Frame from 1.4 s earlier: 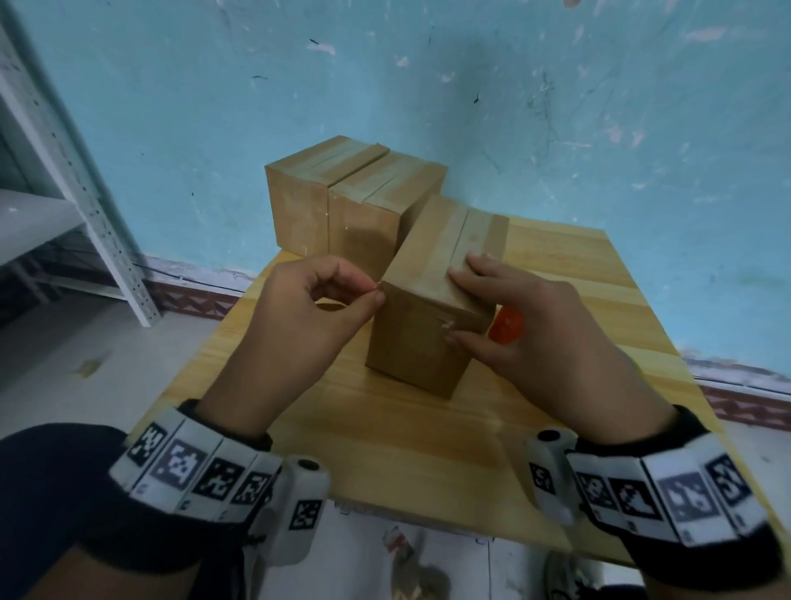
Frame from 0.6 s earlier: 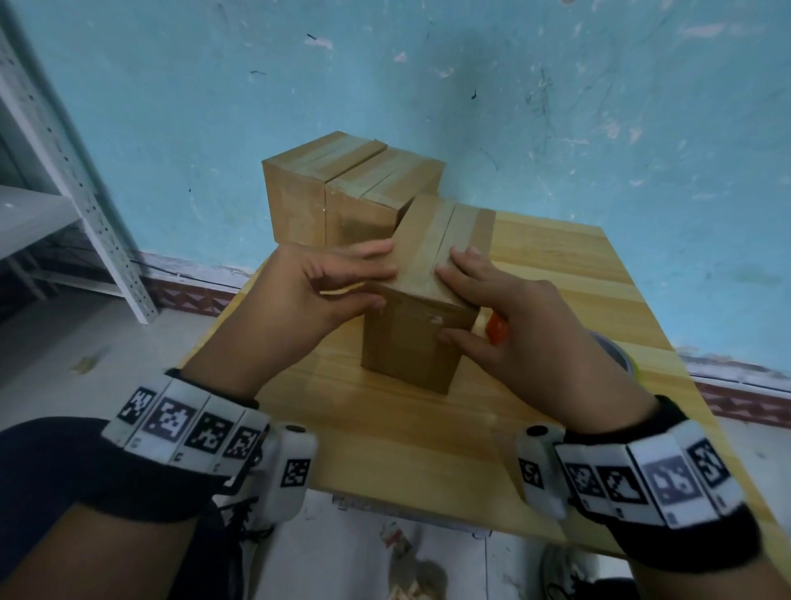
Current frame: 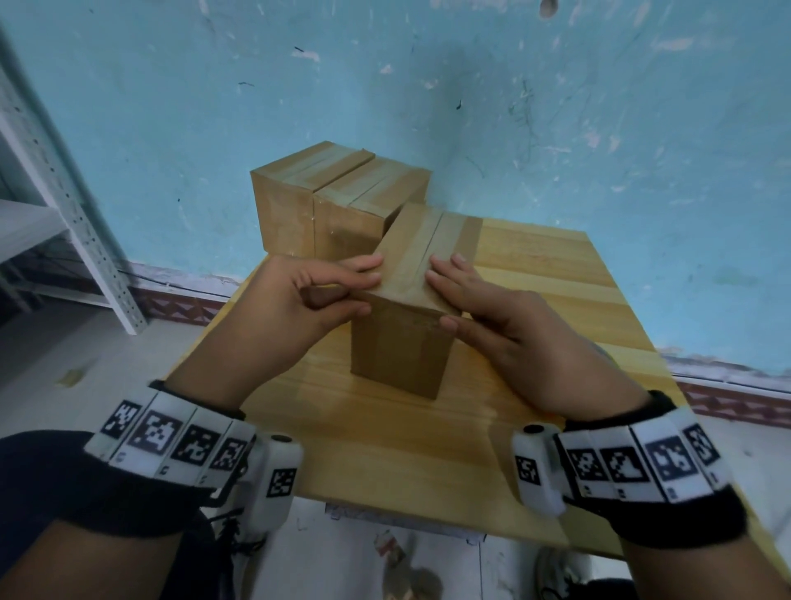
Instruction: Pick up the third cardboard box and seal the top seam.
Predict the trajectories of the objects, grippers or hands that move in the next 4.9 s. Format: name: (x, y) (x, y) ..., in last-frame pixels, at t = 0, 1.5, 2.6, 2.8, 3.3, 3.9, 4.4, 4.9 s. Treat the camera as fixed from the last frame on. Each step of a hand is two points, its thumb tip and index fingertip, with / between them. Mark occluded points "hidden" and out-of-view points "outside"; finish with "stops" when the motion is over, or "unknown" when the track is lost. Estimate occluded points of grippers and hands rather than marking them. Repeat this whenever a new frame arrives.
small brown cardboard box: (414, 299) (428, 289) (486, 323) (485, 319) (476, 288) (451, 277) stops
orange tape dispenser with tape roll: hidden (554, 357) (576, 352) (584, 302) (614, 292) (605, 313) (612, 314) (596, 315)
left hand: (363, 312)/(378, 278) (377, 307)/(401, 226) (453, 346)/(497, 265) (471, 371)/(492, 269) (450, 316)/(485, 254) (444, 227)/(469, 267) (471, 283)/(490, 280) (451, 292)/(470, 292)
right hand: (443, 326)/(429, 268) (566, 362)/(579, 376) (568, 316)/(554, 336) (595, 275)/(572, 304) (654, 237)/(633, 276) (648, 260)/(622, 307) (646, 272)/(650, 314) (633, 272)/(609, 308)

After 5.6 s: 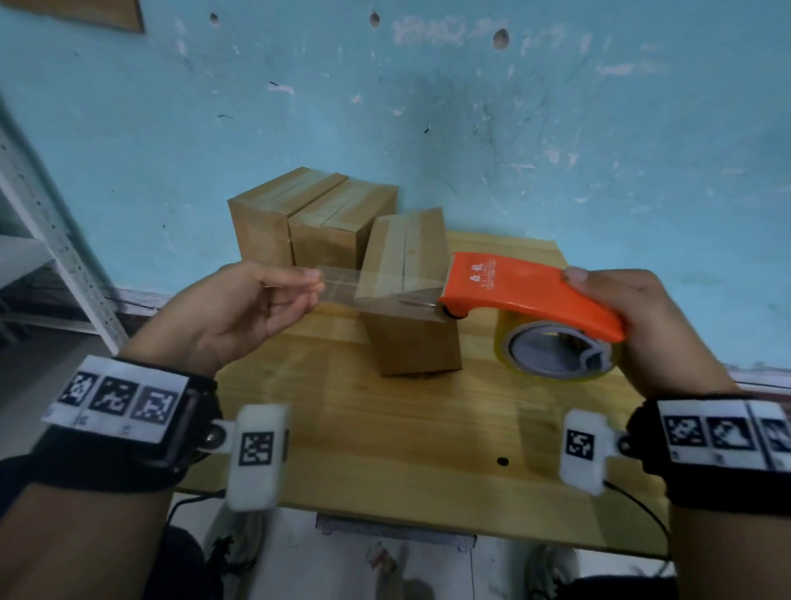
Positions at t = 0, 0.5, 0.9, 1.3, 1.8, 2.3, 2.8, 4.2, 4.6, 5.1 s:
small brown cardboard box: (408, 293) (408, 293) (408, 293) (408, 293) (408, 293) (421, 297) (428, 301) (434, 301) stops
orange tape dispenser with tape roll: (541, 310) (580, 297) (596, 279) (565, 322) (559, 332) (550, 335) (583, 333) (582, 356) (564, 339) (551, 339)
left hand: (319, 277)/(323, 275) (281, 273)/(282, 274) (324, 283)/(322, 286) (368, 315)/(372, 317) (368, 311)/(380, 325) (430, 333)/(444, 253) (451, 334)/(463, 270) (459, 332)/(474, 271) (456, 336)/(475, 278) (460, 337)/(477, 278)
right hand: (566, 275)/(554, 308) (609, 261)/(611, 298) (631, 241)/(596, 258) (583, 281)/(566, 308) (567, 296)/(565, 327) (564, 296)/(558, 334) (601, 299)/(582, 321) (589, 323)/(583, 357) (544, 297)/(567, 331) (526, 309)/(538, 333)

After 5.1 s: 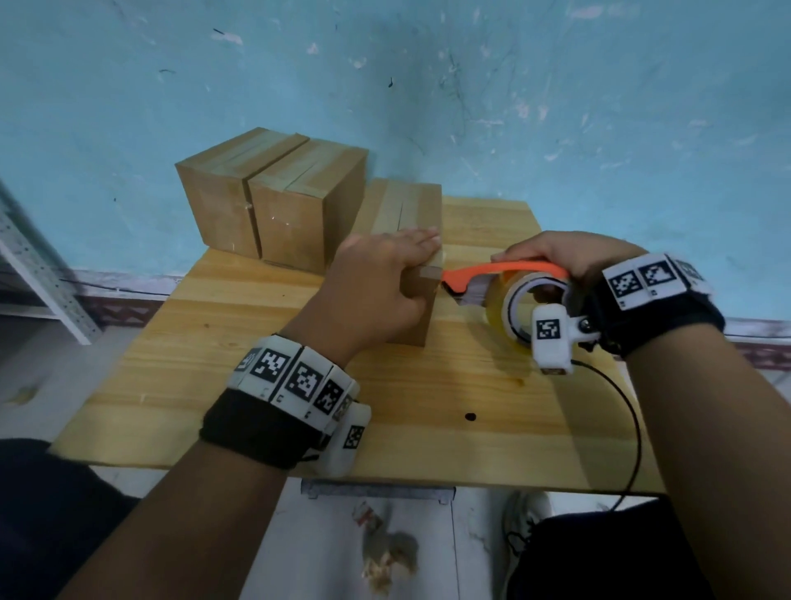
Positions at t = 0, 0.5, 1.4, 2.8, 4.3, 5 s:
small brown cardboard box: (398, 264) (395, 264) (389, 260) (393, 261) (383, 263) (380, 276)
orange tape dispenser with tape roll: (514, 294) (515, 281) (509, 302) (470, 327) stops
left hand: (424, 298)/(440, 236) (419, 302)/(439, 236) (430, 293)/(437, 231) (423, 295)/(432, 218) (322, 274)/(332, 261) (338, 302)/(351, 258)
right hand: (490, 266)/(501, 289) (479, 245)/(518, 268) (520, 257)/(537, 298) (428, 273)/(438, 282) (445, 294)/(438, 300) (445, 303)/(450, 285)

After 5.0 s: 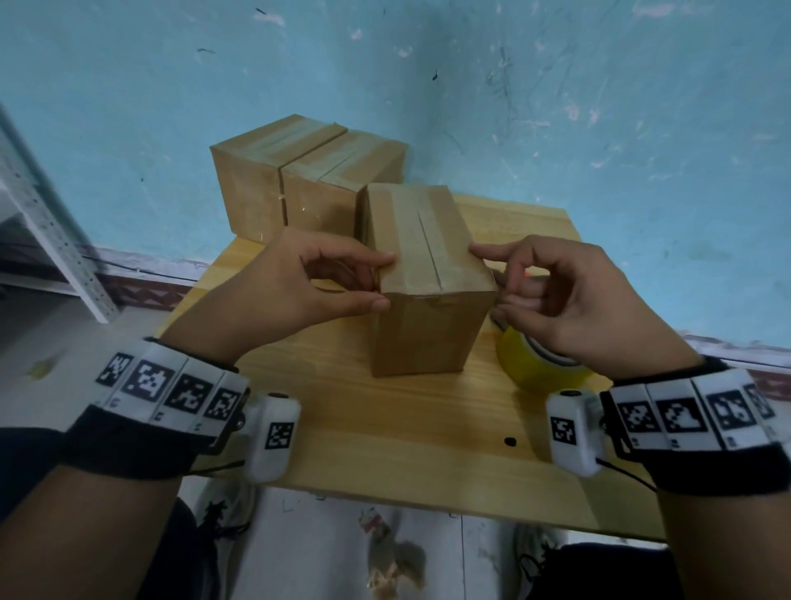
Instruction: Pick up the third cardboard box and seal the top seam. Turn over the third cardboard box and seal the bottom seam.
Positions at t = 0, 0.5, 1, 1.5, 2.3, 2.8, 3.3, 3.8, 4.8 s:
small brown cardboard box: (425, 282) (429, 283) (429, 287) (432, 286) (466, 275) (444, 276) (464, 283) (503, 270) (409, 312)
left hand: (383, 309)/(399, 262) (397, 318)/(402, 278) (402, 313)/(405, 257) (400, 320)/(406, 260) (406, 339)/(421, 235) (434, 376)/(463, 254) (454, 377)/(495, 274) (425, 369)/(433, 189) (410, 339)/(413, 228)
right hand: (497, 318)/(506, 300) (497, 313)/(481, 280) (486, 310)/(485, 284) (490, 314)/(485, 284) (548, 267)/(554, 244) (493, 342)/(515, 281) (540, 251)/(517, 290) (623, 243)/(556, 313) (543, 321)/(550, 326)

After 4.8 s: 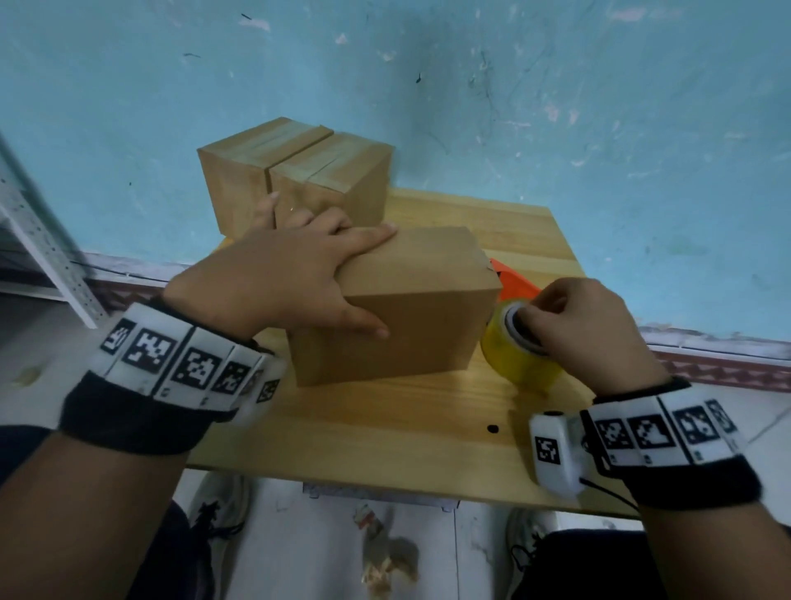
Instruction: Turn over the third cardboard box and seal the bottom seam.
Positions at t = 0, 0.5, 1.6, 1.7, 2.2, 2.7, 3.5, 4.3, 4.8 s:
orange tape dispenser with tape roll: (519, 327) (528, 321) (399, 162) (388, 163) (373, 167) (429, 175) (433, 180) (419, 184) (412, 188)
left hand: (392, 329)/(395, 224) (380, 329)/(415, 227) (282, 145)/(360, 206) (286, 140)/(367, 208) (311, 188)/(323, 212) (205, 180)/(220, 192) (363, 211)/(336, 191) (332, 210)/(347, 211) (329, 213)/(342, 215)
right hand: (521, 312)/(529, 317) (536, 319)/(553, 321) (463, 198)/(423, 143) (459, 199)/(419, 145) (472, 208)/(424, 155) (540, 207)/(480, 160) (514, 206)/(465, 167) (502, 206)/(458, 173) (499, 209)/(458, 177)

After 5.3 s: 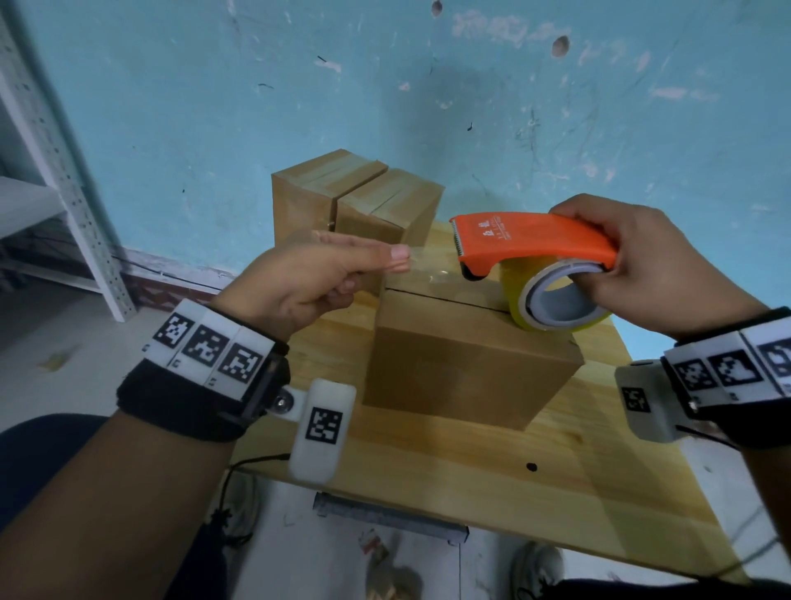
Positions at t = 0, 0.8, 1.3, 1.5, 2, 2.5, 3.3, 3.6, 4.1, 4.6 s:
small brown cardboard box: (467, 346) (467, 346) (467, 346) (467, 346) (469, 352) (474, 348) (488, 349) (494, 353) (490, 351) (469, 347)
orange tape dispenser with tape roll: (544, 265) (542, 270) (530, 271) (528, 272) (528, 272) (584, 276) (650, 362) (667, 382) (618, 385) (617, 377)
left hand: (404, 254)/(403, 261) (338, 270)/(333, 277) (386, 314)/(361, 299) (362, 334)/(347, 313) (428, 361)/(417, 245) (431, 366)/(421, 264) (423, 364)/(425, 266) (432, 369)/(429, 270) (423, 372)/(432, 266) (411, 372)/(419, 262)
right hand: (579, 274)/(542, 235) (582, 275)/(536, 245) (561, 271)/(519, 247) (559, 270)/(517, 248) (558, 271)/(523, 245) (625, 278)/(570, 245) (681, 381)/(656, 348) (705, 402)/(676, 367) (657, 398)/(633, 376) (634, 374)/(592, 355)

